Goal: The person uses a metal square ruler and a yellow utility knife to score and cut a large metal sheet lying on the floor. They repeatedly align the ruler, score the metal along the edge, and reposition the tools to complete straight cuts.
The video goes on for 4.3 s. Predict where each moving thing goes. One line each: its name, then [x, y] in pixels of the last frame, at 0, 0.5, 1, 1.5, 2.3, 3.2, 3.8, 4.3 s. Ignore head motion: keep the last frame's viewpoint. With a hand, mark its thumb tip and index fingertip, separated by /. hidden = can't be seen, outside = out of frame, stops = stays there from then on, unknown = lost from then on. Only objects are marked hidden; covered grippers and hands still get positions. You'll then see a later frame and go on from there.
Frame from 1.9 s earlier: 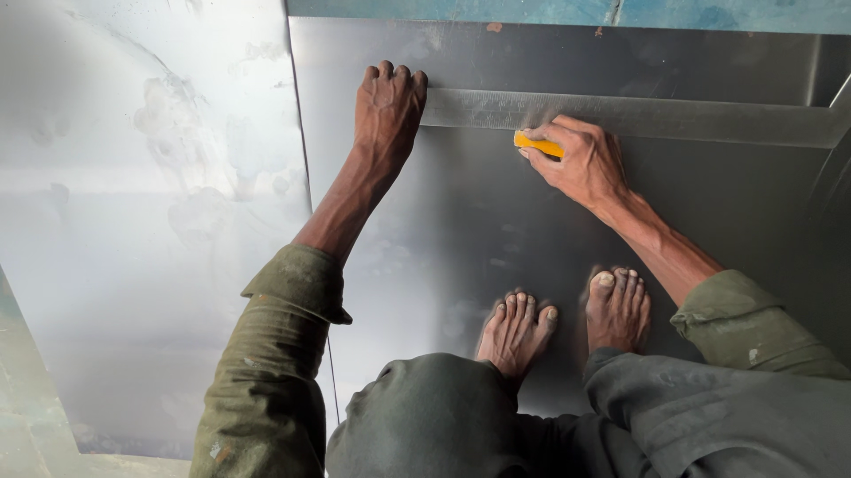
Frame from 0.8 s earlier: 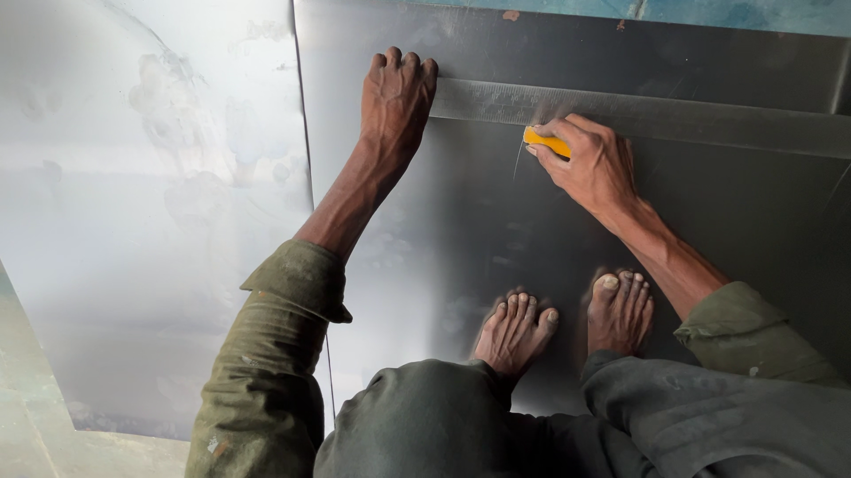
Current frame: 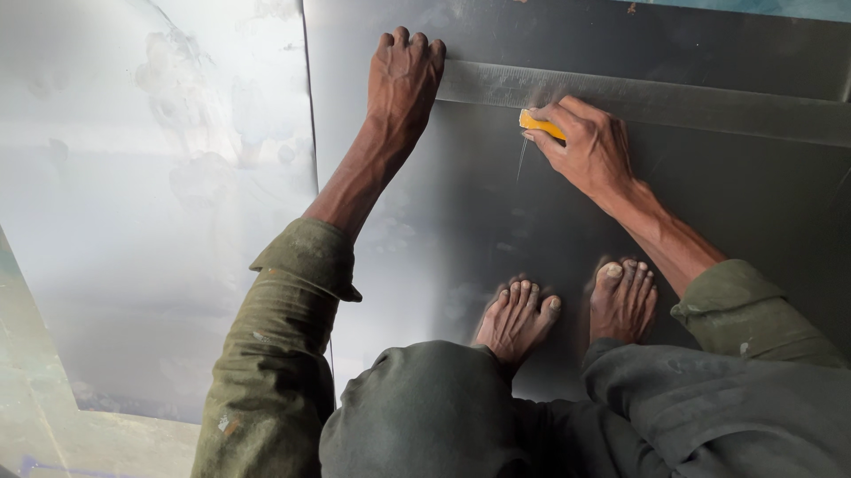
metal square ruler: [649, 101] [656, 104] [666, 107] [544, 160] [544, 160] [544, 160] [681, 107] [543, 78]
yellow utility knife: [545, 126] [542, 137] [529, 222] [709, 75] hidden [474, 261] [555, 171] [784, 94]
smaller bright metal sheet: [157, 193] [157, 193] [157, 193] [164, 196] [67, 199] [42, 135] stops
left hand: [419, 74]/[424, 54] [418, 71]/[424, 56] [419, 73]/[425, 55] [319, 150]/[268, 111] [219, 223]/[215, 229] [387, 71]/[395, 36] [453, 94]/[509, 45] [304, 54]/[337, 23]
right hand: [529, 136]/[539, 120] [524, 155]/[528, 137] [518, 231]/[517, 221] [620, 236]/[633, 229] [481, 271]/[490, 257] [455, 283]/[460, 265] [549, 175]/[554, 163] [734, 101]/[794, 71]

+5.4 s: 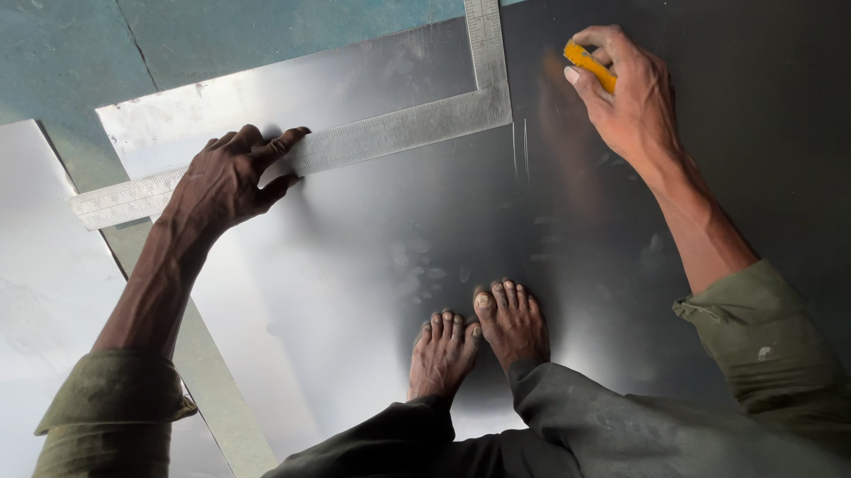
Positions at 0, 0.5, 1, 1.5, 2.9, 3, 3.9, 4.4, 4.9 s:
metal square ruler: [332, 147] [327, 150] [321, 145] [328, 152] [309, 166] [308, 165] [313, 167] [316, 167] [311, 175]
yellow utility knife: [593, 68] [532, 138] [525, 215] [530, 136] [513, 222] [520, 157] [521, 155] [528, 105] [512, 164]
right hand: [570, 73]/[581, 40] [513, 151]/[519, 131] [509, 213]/[508, 196] [512, 148]/[518, 130] [498, 225]/[501, 213] [500, 171]/[501, 150] [514, 169]/[512, 155] [534, 112]/[530, 107] [497, 172]/[497, 154]

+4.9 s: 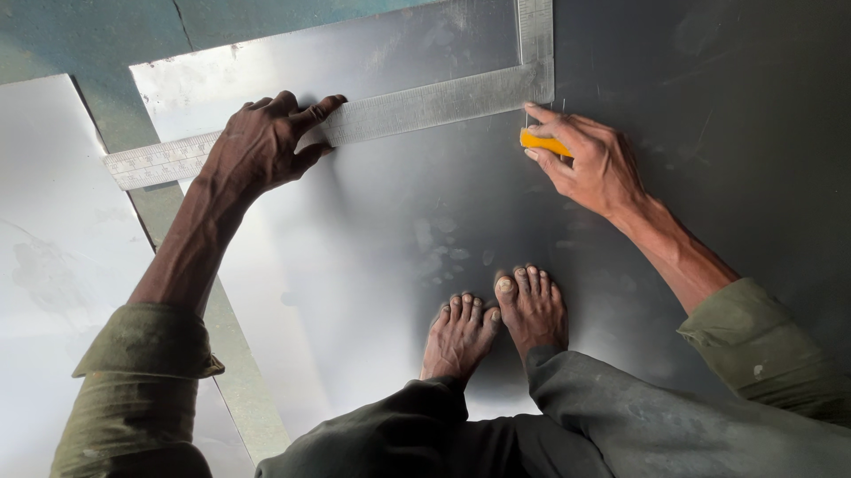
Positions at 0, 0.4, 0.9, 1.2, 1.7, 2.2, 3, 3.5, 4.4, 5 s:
metal square ruler: [370, 118] [371, 116] [371, 116] [370, 119] [369, 122] [368, 121] [360, 123] [328, 135] [324, 134] [333, 134]
yellow utility knife: [548, 143] [550, 154] [534, 127] [531, 127] [541, 129] [533, 126] [569, 34] [516, 47] [508, 55] [512, 72]
left hand: [325, 149]/[336, 102] [326, 149]/[335, 103] [327, 149]/[337, 102] [328, 151]/[338, 102] [328, 153]/[337, 104] [327, 153]/[336, 106] [321, 154]/[333, 107] [283, 165]/[294, 125] [272, 171]/[265, 118] [177, 188]/[158, 147]
right hand: [532, 151]/[534, 131] [531, 158]/[532, 137] [516, 137]/[519, 117] [519, 135]/[522, 116] [521, 148]/[522, 127] [514, 136]/[521, 118] [538, 79]/[546, 49] [504, 84]/[510, 59] [500, 93]/[511, 52] [505, 96]/[513, 67]

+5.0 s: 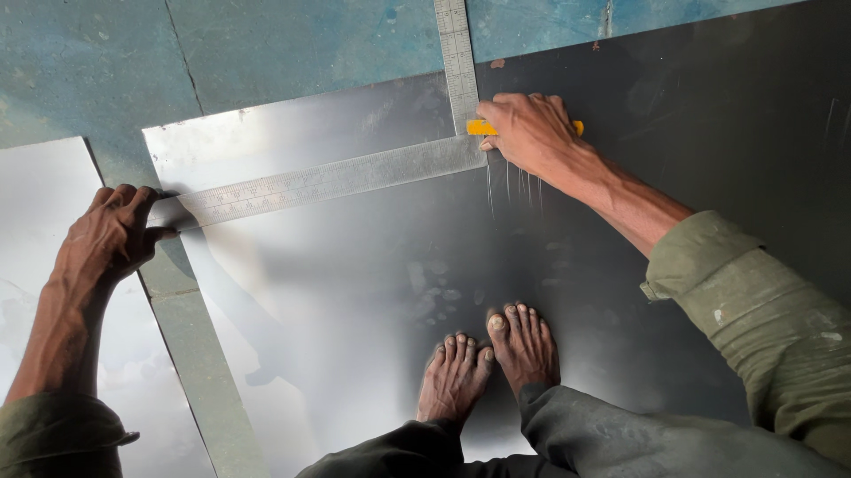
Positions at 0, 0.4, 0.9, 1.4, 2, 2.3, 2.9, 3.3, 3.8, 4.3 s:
metal square ruler: [326, 181] [325, 182] [333, 179] [335, 193] [341, 175] [351, 167] [334, 177] [333, 180] [332, 178] [342, 175]
yellow utility knife: [489, 127] [475, 139] [490, 124] [476, 153] [508, 118] [489, 99] [500, 132] [489, 139] [678, 42] hidden
left hand: [170, 233]/[154, 193] [172, 232]/[156, 195] [177, 230]/[167, 192] [179, 244]/[167, 210] [202, 219]/[193, 179] [207, 220]/[198, 177] [190, 225]/[194, 183] [186, 223]/[186, 188] [197, 219]/[196, 183] [203, 219]/[198, 181]
right hand: [484, 148]/[490, 123] [487, 130]/[475, 118] [484, 145]/[499, 121] [492, 145]/[492, 143] [497, 137]/[492, 101] [469, 137]/[462, 87] [497, 148]/[508, 128] [511, 136]/[505, 133] [662, 42]/outside unknown

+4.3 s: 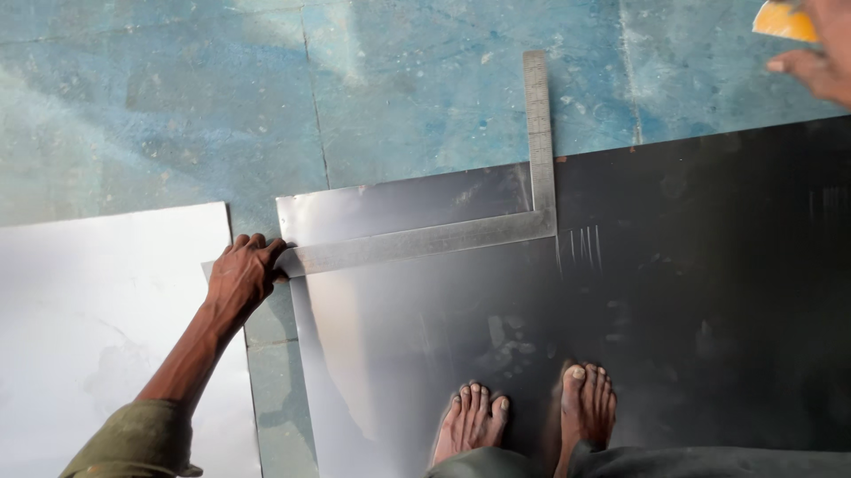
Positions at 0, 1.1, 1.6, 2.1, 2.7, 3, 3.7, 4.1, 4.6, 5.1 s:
yellow utility knife: hidden [352, 279] [348, 274] [358, 271] [347, 285] [345, 274] [345, 328] [346, 273] [340, 369] [567, 181]
left hand: [283, 278]/[283, 245] [292, 265]/[297, 235] [281, 255]/[290, 237] [282, 250]/[290, 234] [288, 246]/[292, 235] [285, 250]/[290, 232] [286, 247]/[291, 233] [282, 249]/[289, 234] [280, 247]/[287, 232] [273, 263]/[268, 236]

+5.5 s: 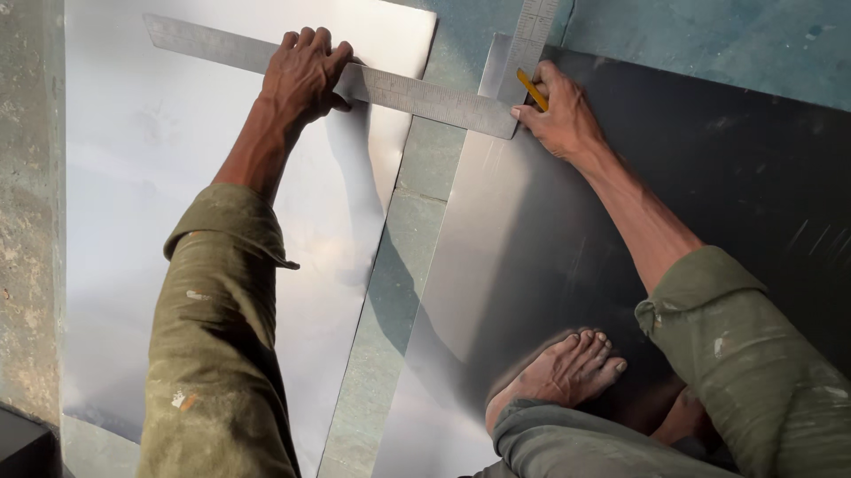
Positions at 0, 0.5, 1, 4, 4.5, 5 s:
yellow utility knife: [533, 90] [514, 100] [521, 93] [520, 114] [524, 165] [486, 273]
left hand: [343, 110]/[346, 52] [342, 115]/[359, 73] [345, 104]/[357, 72] unknown
right hand: [513, 109]/[529, 86] [491, 124]/[518, 96] [498, 123]/[528, 107] [507, 132]/[525, 105] [509, 174]/[513, 160] [475, 287]/[479, 271]

